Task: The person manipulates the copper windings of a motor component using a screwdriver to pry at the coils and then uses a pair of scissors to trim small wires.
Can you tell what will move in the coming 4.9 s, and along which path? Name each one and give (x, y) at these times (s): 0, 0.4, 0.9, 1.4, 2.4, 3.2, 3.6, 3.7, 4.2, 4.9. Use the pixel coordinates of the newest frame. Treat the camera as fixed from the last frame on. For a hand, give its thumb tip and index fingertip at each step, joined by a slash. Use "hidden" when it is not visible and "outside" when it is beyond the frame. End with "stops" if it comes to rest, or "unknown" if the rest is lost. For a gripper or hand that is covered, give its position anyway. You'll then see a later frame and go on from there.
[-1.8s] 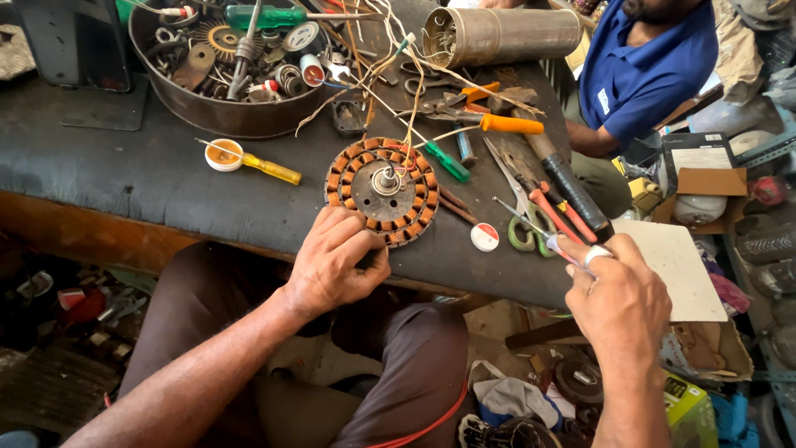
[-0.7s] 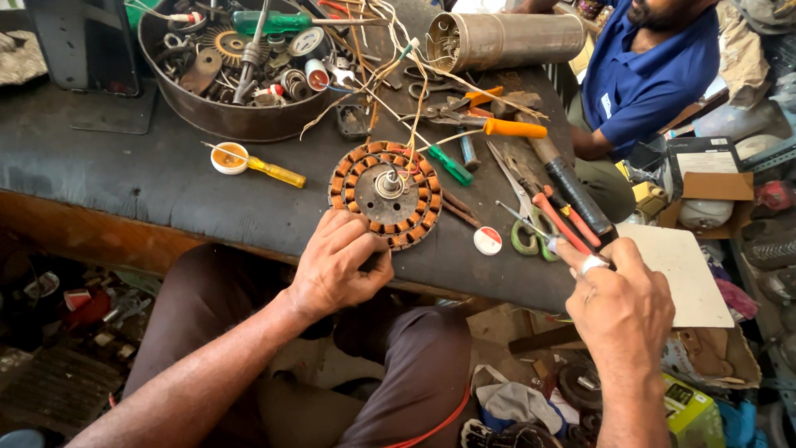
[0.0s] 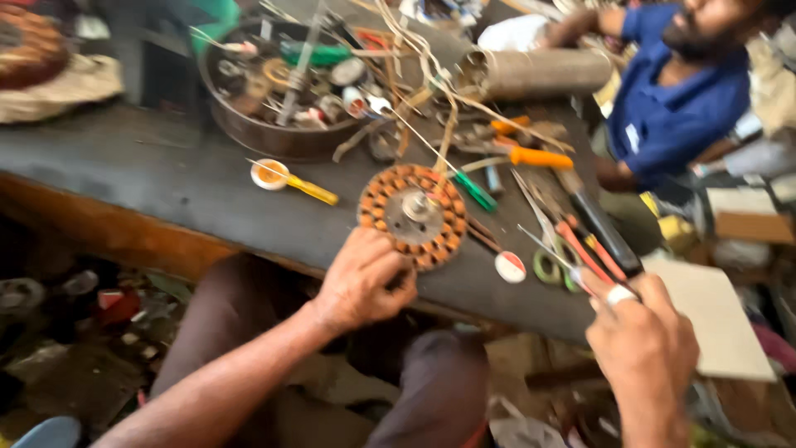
soldering iron: (578, 274) (586, 279) (596, 286) (593, 289) (586, 289) (582, 298) (527, 348) (515, 351) (505, 352) (503, 352)
motor stator with copper windings: (412, 217) (419, 229) (422, 226) (419, 225) (420, 227) (428, 224) (418, 226) stops
left hand: (413, 272)/(407, 271) (419, 301)/(452, 270) (417, 277)/(417, 274) (413, 277)/(412, 272) (414, 280)/(414, 277) (423, 278)/(421, 274) (415, 279)/(412, 275) stops

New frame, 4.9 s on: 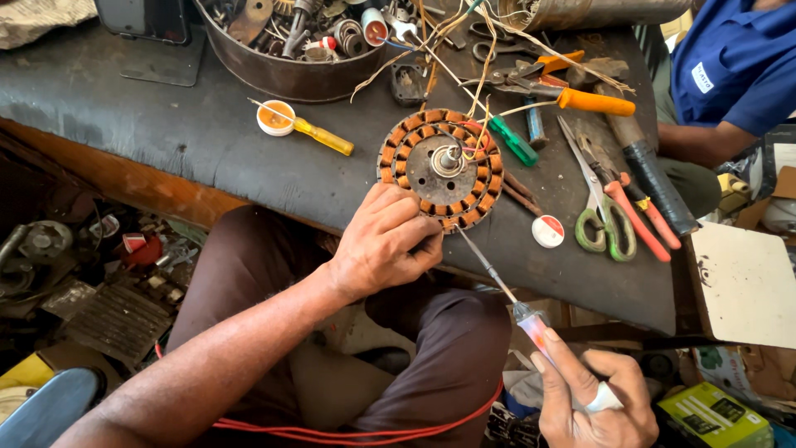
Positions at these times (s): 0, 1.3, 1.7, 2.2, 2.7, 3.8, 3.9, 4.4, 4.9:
soldering iron: (526, 317) (527, 314) (527, 314) (526, 314) (535, 311) (542, 316) (543, 315) (558, 318) (548, 308)
right hand: (542, 356)/(557, 335) (548, 358)/(555, 326) (556, 365)/(548, 330) (551, 366)/(548, 328) (556, 357)/(561, 321) (576, 348)/(573, 325) (579, 347)/(574, 326) (598, 346)/(571, 330) (572, 348)/(582, 321)

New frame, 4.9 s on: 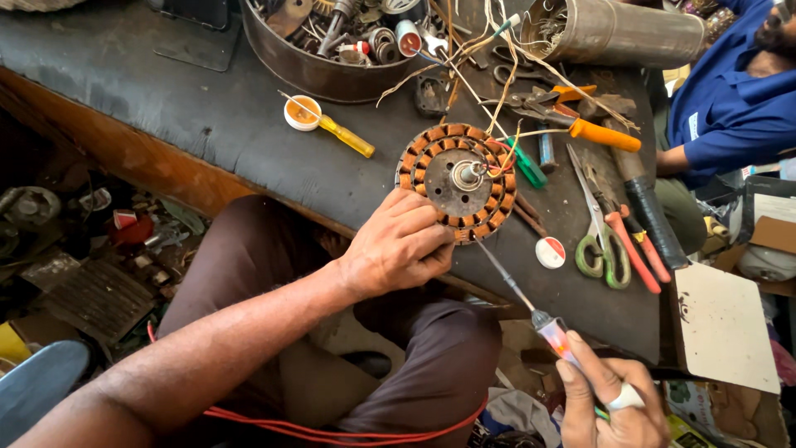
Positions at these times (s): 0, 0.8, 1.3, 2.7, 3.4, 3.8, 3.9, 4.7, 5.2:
right hand: (564, 364)/(576, 338) (560, 369)/(569, 344) (556, 369)/(560, 338) (553, 370)/(565, 344) (556, 368)/(566, 342) (552, 366)/(563, 340) (551, 367)/(563, 340) (546, 369)/(554, 338) (544, 366)/(552, 335)

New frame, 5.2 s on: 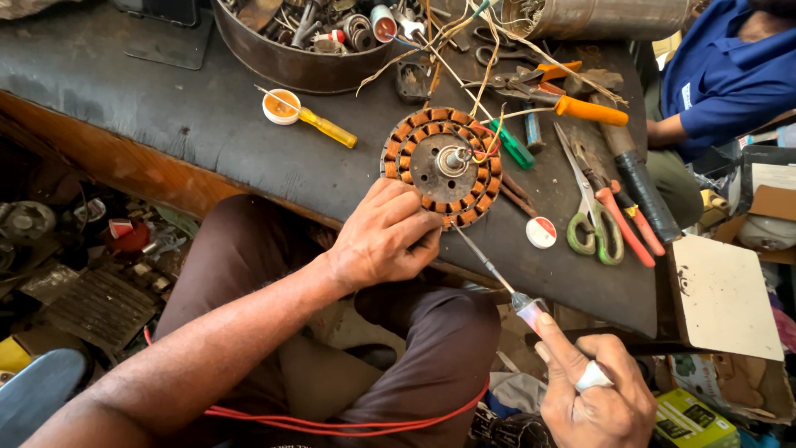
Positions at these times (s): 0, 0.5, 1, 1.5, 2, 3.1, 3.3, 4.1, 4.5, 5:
soldering iron: (525, 306) (550, 306) (571, 313) (613, 309) (612, 247) (606, 238) stops
wooden drawer with metal handle: hidden hidden hidden hidden hidden (383, 247) (383, 247) hidden hidden (399, 246)
left hand: (433, 230)/(436, 222) (432, 232)/(436, 222) (431, 231)/(435, 219) (437, 227)/(441, 216) (432, 226)/(447, 192) (234, 230)/(220, 200) (256, 243)/(250, 216) (427, 219)/(436, 176) (438, 204)/(445, 155) (405, 165)/(393, 138)
right hand: (541, 348)/(546, 316) (563, 348)/(578, 322) (583, 355)/(601, 330) (616, 345)/(642, 325) (612, 268)/(629, 246) (405, 314)/(409, 279) (404, 309)/(408, 282) (418, 332)/(422, 308) (636, 302)/(655, 290) (413, 306)/(421, 259)

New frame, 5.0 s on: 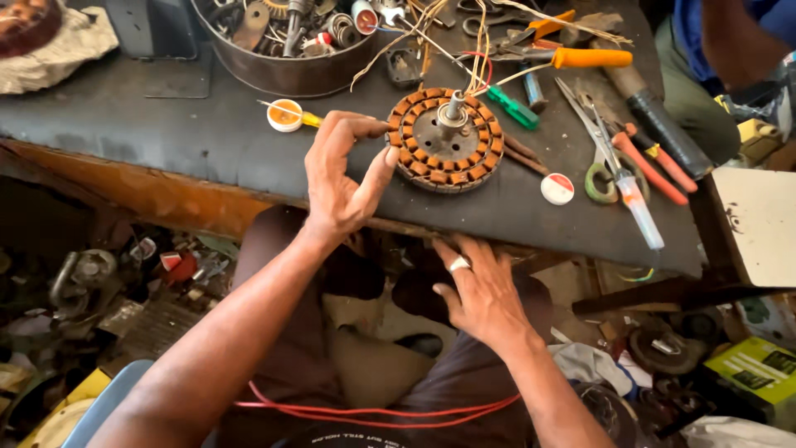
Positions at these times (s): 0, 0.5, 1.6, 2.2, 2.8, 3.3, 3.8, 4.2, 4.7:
wooden drawer with metal handle: (417, 233) (434, 273) (421, 324) (421, 324) (421, 324) (405, 319) (437, 228) stops
small coil of solder wire: hidden hidden hidden hidden (468, 303) (492, 297) (530, 306) (519, 299) hidden
left hand: (396, 151)/(380, 128) (378, 123)/(374, 118) (388, 142)/(388, 152) (383, 138)/(381, 133) (390, 137)/(387, 130) (439, 356)/(439, 331) (477, 264)/(478, 249) (508, 295)/(510, 295) (545, 214)/(545, 199)
right hand: (441, 288)/(439, 241) (422, 351)/(418, 317) (511, 311)/(500, 308) (481, 317)/(492, 300) (494, 308)/(483, 295) (502, 303)/(498, 291) (533, 314)/(541, 293) (524, 307)/(529, 297) (612, 220)/(660, 182)

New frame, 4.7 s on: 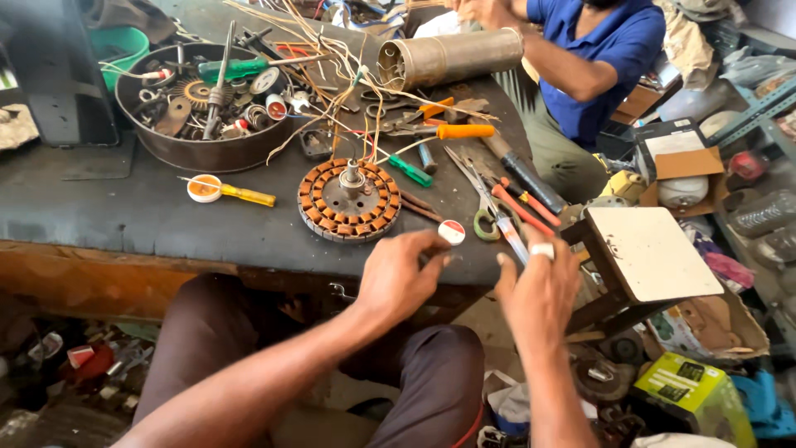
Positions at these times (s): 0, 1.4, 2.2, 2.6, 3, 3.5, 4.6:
soldering iron: (505, 224) (524, 306) (521, 305) (520, 305) (520, 305) (525, 314) (459, 315)
left hand: (443, 260)/(443, 248) (456, 257)/(457, 244) (457, 258)/(453, 248) (457, 257)/(453, 249) (458, 259)/(455, 249) (394, 264)/(390, 250) (350, 252)/(345, 238)
right hand: (502, 260)/(527, 225) (531, 325)/(542, 314) (529, 323)/(533, 312) (529, 323)/(533, 312) (528, 324)/(532, 312) (536, 339)/(539, 325) (473, 345)/(479, 324)

